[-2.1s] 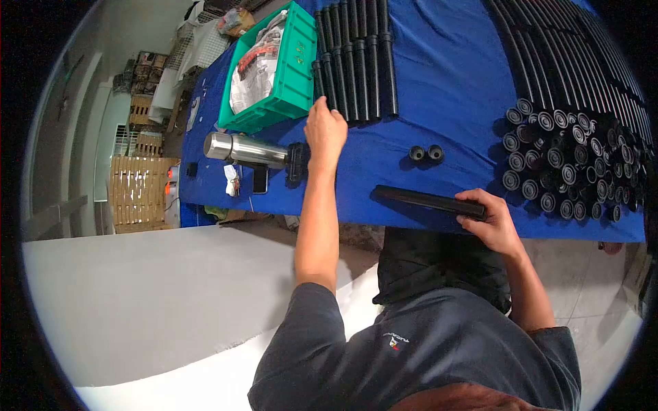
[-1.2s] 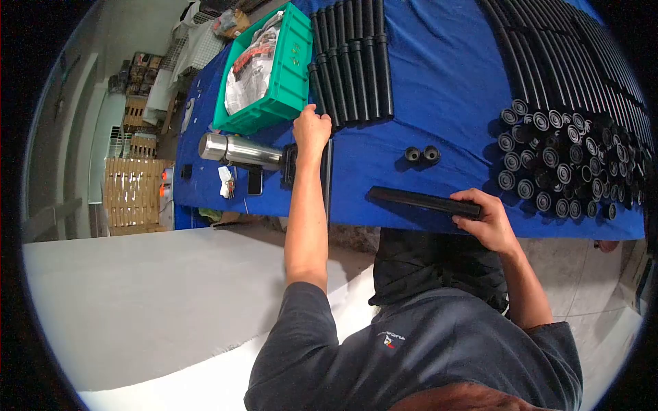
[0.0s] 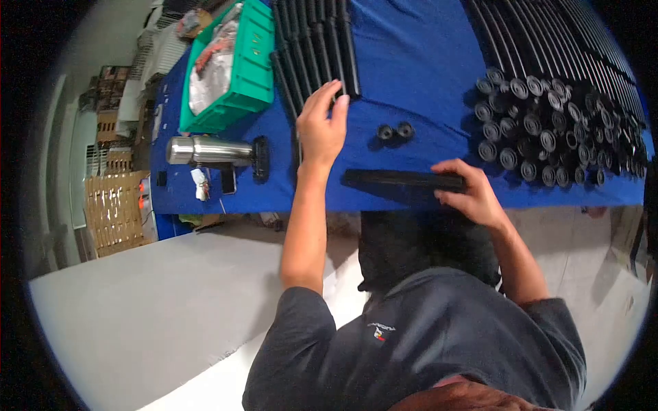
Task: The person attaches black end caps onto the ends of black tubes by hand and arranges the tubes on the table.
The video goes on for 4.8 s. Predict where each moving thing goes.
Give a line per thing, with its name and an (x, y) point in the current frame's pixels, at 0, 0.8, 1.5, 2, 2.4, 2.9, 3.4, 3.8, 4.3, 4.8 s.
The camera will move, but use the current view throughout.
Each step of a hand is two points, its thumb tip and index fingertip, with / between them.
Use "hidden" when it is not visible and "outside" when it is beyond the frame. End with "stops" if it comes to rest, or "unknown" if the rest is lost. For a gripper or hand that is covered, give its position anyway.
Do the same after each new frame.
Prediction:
black plastic tube: (403, 180) (400, 181) (400, 181) (417, 185) (414, 221) (375, 207) (407, 191) (408, 199) (399, 222) (357, 184)
black plastic tube: (296, 160) (296, 160) (275, 155) (279, 162) stops
left hand: (344, 98)/(338, 83) (315, 173)/(300, 159) (284, 163)/(273, 149) (398, 192)/(401, 173) (395, 240)/(396, 222) (378, 220)/(390, 203) (382, 210)/(372, 204) (398, 214)/(395, 195) (383, 232)/(382, 212) (383, 189)/(391, 162)
right hand: (440, 196)/(435, 170) (435, 198)/(432, 176) (435, 198)/(432, 176) (439, 202)/(435, 175) (429, 235)/(419, 209) (417, 258)/(412, 194) (420, 210)/(419, 185) (426, 210)/(418, 179) (415, 226)/(415, 208) (399, 188)/(398, 179)

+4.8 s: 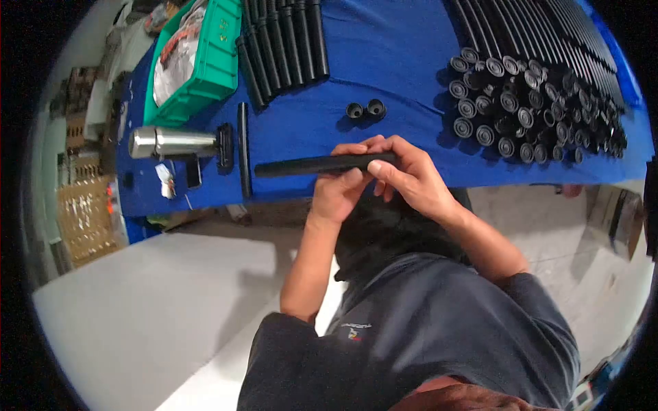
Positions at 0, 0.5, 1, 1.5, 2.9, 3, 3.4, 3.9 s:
black plastic tube: (327, 163) (307, 148) (318, 148) (333, 147) (345, 154) stops
black end cap: (375, 108) (376, 106) (397, 150) (407, 152) (415, 158) stops
left hand: (355, 168)/(363, 139) (323, 149)/(337, 133) (349, 151)/(354, 135) (367, 151)/(367, 136) (327, 157)/(328, 142) (327, 157)/(328, 142) (328, 155)/(326, 138) (331, 160)/(327, 144)
right hand: (373, 166)/(371, 157) (375, 120)/(379, 96) (390, 165)/(391, 138) (397, 162)/(397, 138) (395, 172)/(398, 152) (396, 172)/(398, 153) (395, 165)/(396, 140) (396, 169)/(396, 154)

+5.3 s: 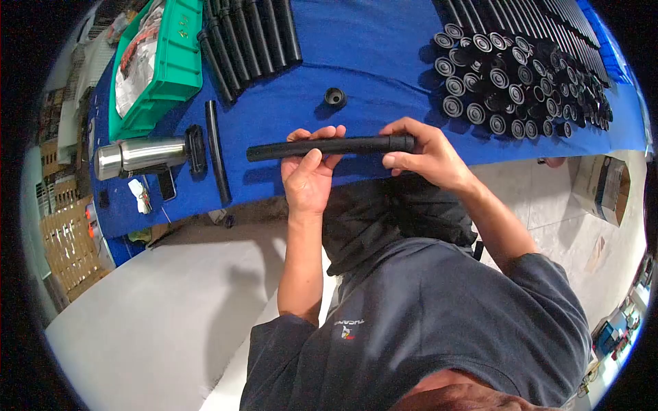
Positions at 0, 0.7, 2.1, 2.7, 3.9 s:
black plastic tube: (327, 147) (322, 146) (326, 144) (325, 146) (348, 165)
left hand: (317, 151)/(307, 132) (312, 152)/(305, 133) (319, 149)/(311, 129) (315, 150)/(307, 130) (335, 190)/(333, 161)

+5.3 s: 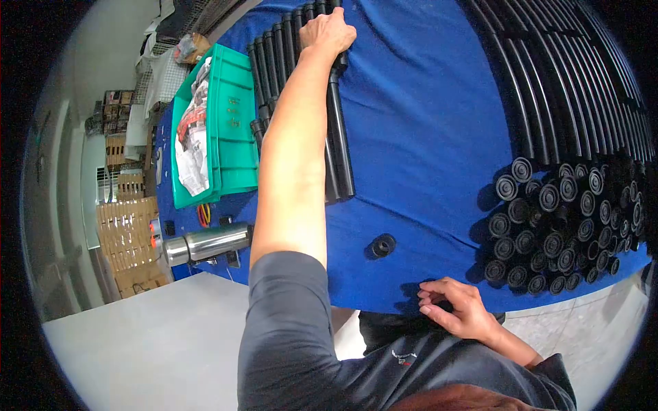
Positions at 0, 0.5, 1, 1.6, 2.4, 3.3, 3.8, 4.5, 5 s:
black plastic tube: (272, 272) (272, 272) (272, 272) (270, 256) (410, 334) (405, 321) (412, 321) (410, 332) (380, 313)
left hand: (343, 27)/(337, 11) (314, 23)/(305, 14) (322, 227)/(321, 220) (279, 257)/(265, 248) (399, 338)/(398, 319) (374, 312)/(387, 303) (398, 316)/(394, 302) (392, 339)/(391, 315) (399, 329)/(400, 317)
right hand: (423, 310)/(424, 288) (423, 308)/(424, 287) (422, 304)/(420, 285) (424, 303)/(420, 286) (423, 344)/(411, 312) (427, 333)/(414, 309) (428, 331)/(419, 307) (424, 337)/(419, 317) (426, 309)/(425, 290)

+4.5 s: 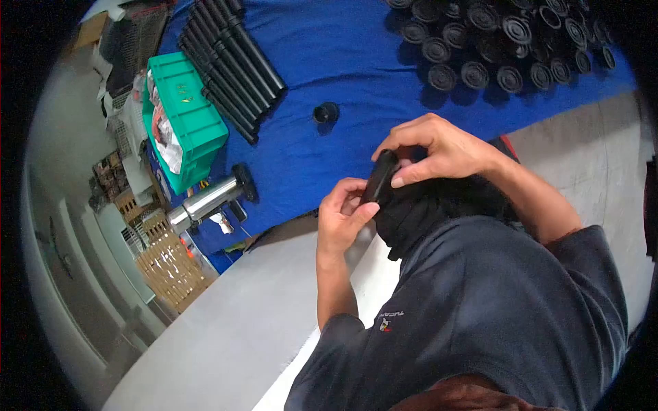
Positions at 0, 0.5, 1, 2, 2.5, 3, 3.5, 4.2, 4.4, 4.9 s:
black plastic tube: (378, 182) (319, 169) (274, 197) (254, 175) (260, 159) (255, 161) (268, 164) stops
black end cap: (325, 113) (325, 113) (325, 113) (328, 99) (326, 108) (325, 112) (336, 112) (333, 112) (338, 114) (332, 114)
left hand: (375, 207)/(368, 183) (373, 188)/(373, 177) (312, 169)/(296, 150) (281, 150)/(278, 134) (292, 141)/(288, 125) (295, 136)/(291, 124) (277, 160)/(273, 146) (282, 157)/(277, 147) stops
right hand: (398, 183)/(380, 160) (383, 148)/(376, 131) (365, 149)/(341, 102) (327, 118)/(313, 100) (320, 125)/(309, 107) (321, 129)/(309, 110) (324, 134)/(311, 113) (319, 139)/(313, 119) (322, 138)/(321, 123) (318, 137)/(309, 115)

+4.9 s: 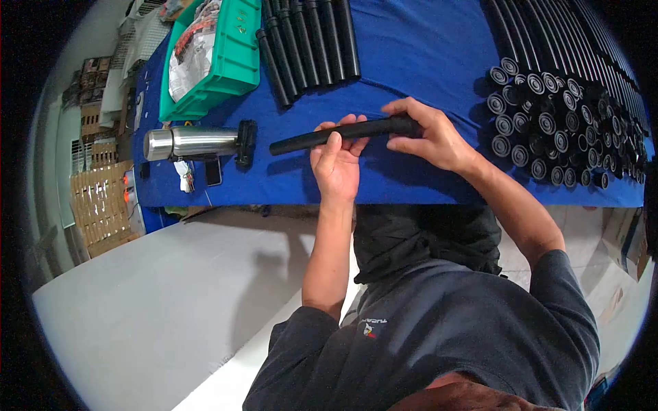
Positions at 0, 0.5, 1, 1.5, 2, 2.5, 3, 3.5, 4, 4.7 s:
black plastic tube: (341, 132) (343, 134) (349, 132) (355, 130) (351, 132) (347, 131) (345, 131) (346, 132) (346, 115) (350, 122)
black end cap: (406, 125) (410, 127) (411, 123) (416, 123) (414, 123) (416, 118) (413, 118) (415, 119) (426, 112) (428, 114)
left hand: (333, 134)/(333, 122) (336, 137)/(335, 124) (335, 139)/(335, 124) (333, 137)/(334, 125) (333, 140)/(336, 126) (338, 137)/(335, 124) (340, 136)/(337, 124) (338, 136)/(337, 122) (260, 135)/(279, 113) (255, 118)/(276, 101)
right hand: (390, 137)/(390, 114) (392, 141)/(390, 125) (391, 141)/(391, 123) (394, 141)/(392, 119) (394, 137)/(394, 123) (395, 131)/(396, 114) (395, 131)/(395, 113) (395, 129)/(392, 116) (403, 117)/(395, 110) (402, 119)/(395, 113)

